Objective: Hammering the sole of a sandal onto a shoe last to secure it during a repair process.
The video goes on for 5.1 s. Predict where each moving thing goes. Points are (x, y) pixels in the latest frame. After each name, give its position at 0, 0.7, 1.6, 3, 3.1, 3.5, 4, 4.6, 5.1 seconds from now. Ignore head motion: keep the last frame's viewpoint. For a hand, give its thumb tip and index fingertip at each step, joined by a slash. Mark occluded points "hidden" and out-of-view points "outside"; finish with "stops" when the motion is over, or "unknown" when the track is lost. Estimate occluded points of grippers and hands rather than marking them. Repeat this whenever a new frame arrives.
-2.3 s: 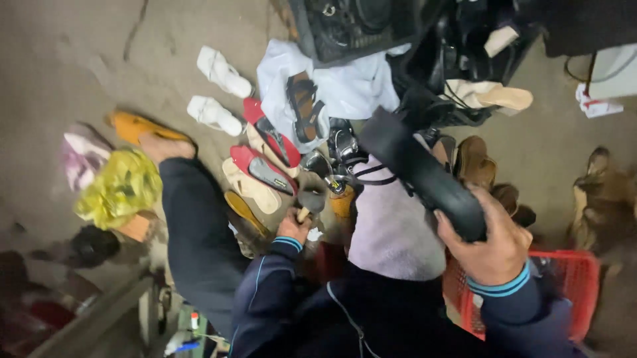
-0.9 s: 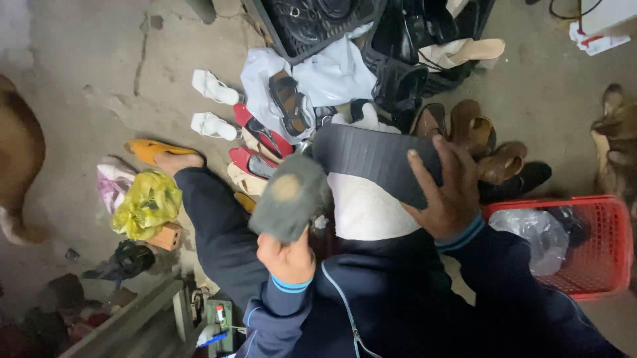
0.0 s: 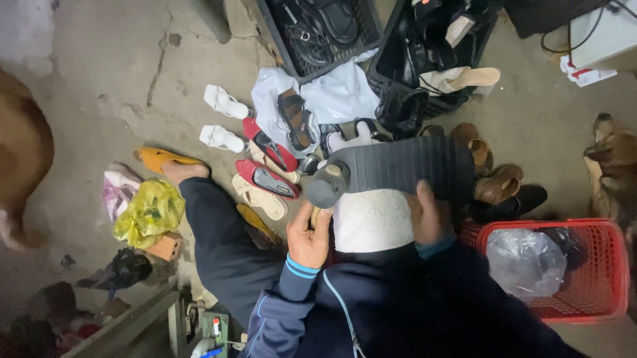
wooden-handled hammer: (327, 185) (326, 198) (325, 205) (330, 178) (319, 181) (323, 190) (309, 191) (320, 186) (299, 190)
black strappy sandal with ribbed sole: (401, 169) (395, 153) (395, 154) (377, 165) (383, 172) (388, 178) (394, 187) (380, 176) (380, 181)
left hand: (325, 208)/(323, 195) (318, 225)/(320, 236) (319, 229)/(321, 239) (325, 203)/(323, 203) (316, 208)/(313, 209) (324, 215)/(324, 211) (313, 218)/(308, 232) (316, 214)/(318, 208) (306, 217)/(305, 234)
right hand: (421, 194)/(417, 189) (403, 163)/(427, 156) (378, 141)/(418, 137) (366, 151)/(381, 115) (372, 158)/(385, 120) (379, 173)/(387, 131) (386, 186)/(391, 142) (365, 209)/(376, 130) (382, 216)/(373, 140)

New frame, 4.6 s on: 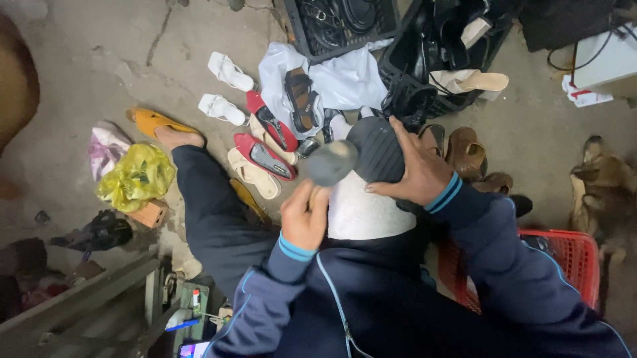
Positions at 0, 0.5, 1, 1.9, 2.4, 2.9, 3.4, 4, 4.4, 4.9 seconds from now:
wooden-handled hammer: (329, 163) (306, 166) (331, 168) (334, 170) (332, 176) (340, 186) (322, 174) (336, 190) (334, 190) (338, 182)
black strappy sandal with ribbed sole: (390, 161) (389, 166) (388, 170) (387, 171) (414, 174) (413, 135) (410, 130) (393, 145) (388, 156) (382, 161)
left hand: (322, 190)/(324, 185) (310, 193)/(307, 211) (321, 191)/(321, 184) (331, 192)/(331, 189) (327, 199)/(330, 196) (331, 206)/(327, 191) (324, 198)/(321, 180) (327, 211)/(324, 192) (327, 214)/(329, 204) (329, 206)/(328, 191)
right hand: (371, 192)/(391, 115) (386, 201)/(387, 125) (375, 207)/(377, 132) (381, 210)/(367, 139) (428, 198)/(431, 183) (413, 132)/(429, 120) (403, 117)/(430, 110) (376, 136)/(415, 107) (373, 150)/(390, 114) (377, 157)/(381, 118)

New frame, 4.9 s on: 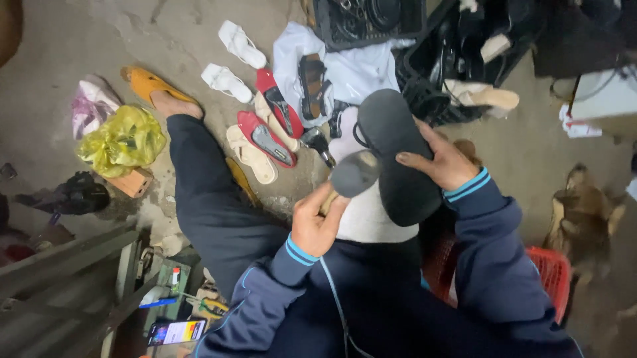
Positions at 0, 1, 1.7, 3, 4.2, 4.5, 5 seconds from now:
wooden-handled hammer: (355, 173) (356, 160) (340, 171) (341, 143) (349, 166) (353, 172) (359, 172)
black strappy sandal with ribbed sole: (400, 157) (397, 160) (405, 192) (406, 183) (413, 179) (419, 136) (411, 129)
left hand: (342, 196)/(343, 180) (339, 182)/(343, 184) (331, 191)/(329, 195) (324, 163)/(317, 178) (340, 186)/(336, 193) (344, 194)/(343, 189) (347, 190)/(353, 191)
right hand: (398, 153)/(405, 113) (397, 156)/(407, 125) (408, 186)/(416, 151) (406, 186)/(397, 148) (395, 215)/(416, 196) (426, 141)/(421, 134) (415, 127)/(448, 106)

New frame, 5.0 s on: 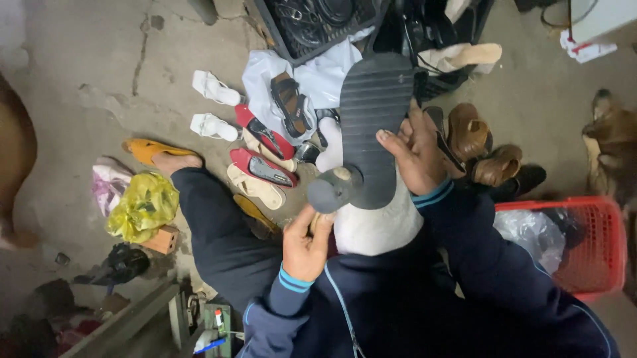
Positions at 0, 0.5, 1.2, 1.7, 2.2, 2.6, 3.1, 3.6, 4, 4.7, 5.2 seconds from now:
wooden-handled hammer: (333, 189) (333, 187) (331, 199) (326, 203) (301, 193) (310, 167) (304, 152) (336, 159) (340, 181) (310, 170) (311, 180)
black strappy sandal with ribbed sole: (374, 129) (368, 144) (379, 171) (394, 192) (399, 193) (401, 196) (394, 194) (390, 195) (386, 194) (360, 138) (360, 119)
left hand: (327, 211)/(332, 209) (318, 213)/(312, 234) (319, 220)/(319, 237) (317, 227)/(320, 239) (302, 218)/(311, 221) (306, 188)/(310, 191) (296, 180)/(306, 185) (325, 181)/(325, 188) (325, 210)/(326, 214) (309, 199)/(310, 213) (313, 209)/(304, 219)
right hand: (374, 128)/(405, 94) (371, 138)/(375, 91) (387, 163)/(388, 115) (399, 196)/(395, 146) (400, 206)/(398, 151) (400, 201)/(392, 147) (391, 197)/(377, 142) (380, 194)/(373, 137) (375, 194)/(379, 143) (352, 126)/(378, 96) (363, 112)/(382, 84)

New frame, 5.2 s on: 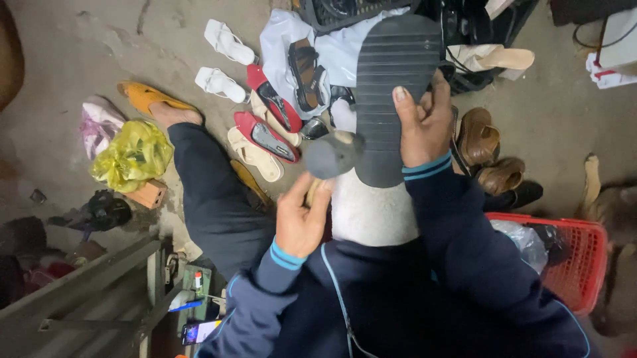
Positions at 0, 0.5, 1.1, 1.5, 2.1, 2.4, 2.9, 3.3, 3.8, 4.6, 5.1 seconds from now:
wooden-handled hammer: (331, 154) (360, 186) (336, 186) (360, 202) (337, 180) (330, 171) (323, 179) (317, 161) (335, 149) (304, 141) (306, 154)
black strappy sandal with ribbed sole: (393, 99) (406, 106) (400, 97) (407, 95) (446, 112) (378, 138) (361, 162) (382, 170) (391, 173) (384, 171) (388, 175)
left hand: (328, 185)/(316, 194) (336, 214)/(335, 220) (326, 212)/(325, 216) (348, 219)/(351, 227) (330, 209)/(338, 204) (326, 196)/(332, 212) (320, 200)/(326, 214) (315, 189)/(318, 192) (327, 172)/(324, 185) (329, 172)/(307, 159) (334, 184)/(302, 153)
right hand: (401, 92)/(424, 66) (402, 84)/(447, 74) (408, 73)/(423, 58) (416, 92)/(455, 77) (425, 107)/(502, 68) (357, 168)/(376, 130) (364, 167)/(384, 121) (391, 154)/(406, 117) (375, 169)/(390, 114) (389, 183)/(397, 137) (390, 192)/(393, 145)

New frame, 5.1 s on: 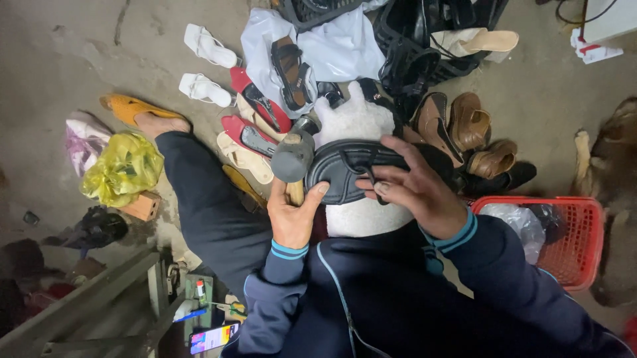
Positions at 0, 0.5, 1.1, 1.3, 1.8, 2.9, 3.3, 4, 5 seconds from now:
wooden-handled hammer: (293, 156) (291, 158) (285, 159) (286, 158) (287, 152) (319, 179) (321, 187) (321, 160) (296, 163)
black strappy sandal with ribbed sole: (376, 171) (375, 175) (382, 182) (384, 178) (374, 177) (412, 163) (417, 164) (411, 119) (376, 154)
left hand: (324, 184)/(289, 156) (319, 182)/(290, 161) (308, 182)/(298, 186) (309, 182)/(298, 183) (310, 175)/(298, 184) (310, 201)/(308, 200) (313, 208)/(310, 222) (316, 186)/(313, 201) (308, 187)/(312, 213)
right hand: (379, 189)/(379, 140) (398, 177)/(361, 140) (332, 228)/(332, 193) (339, 216)/(338, 179) (432, 220)/(453, 148) (460, 154)/(454, 137) (462, 156)/(458, 136) (489, 88)/(499, 61) (377, 139)/(394, 91)

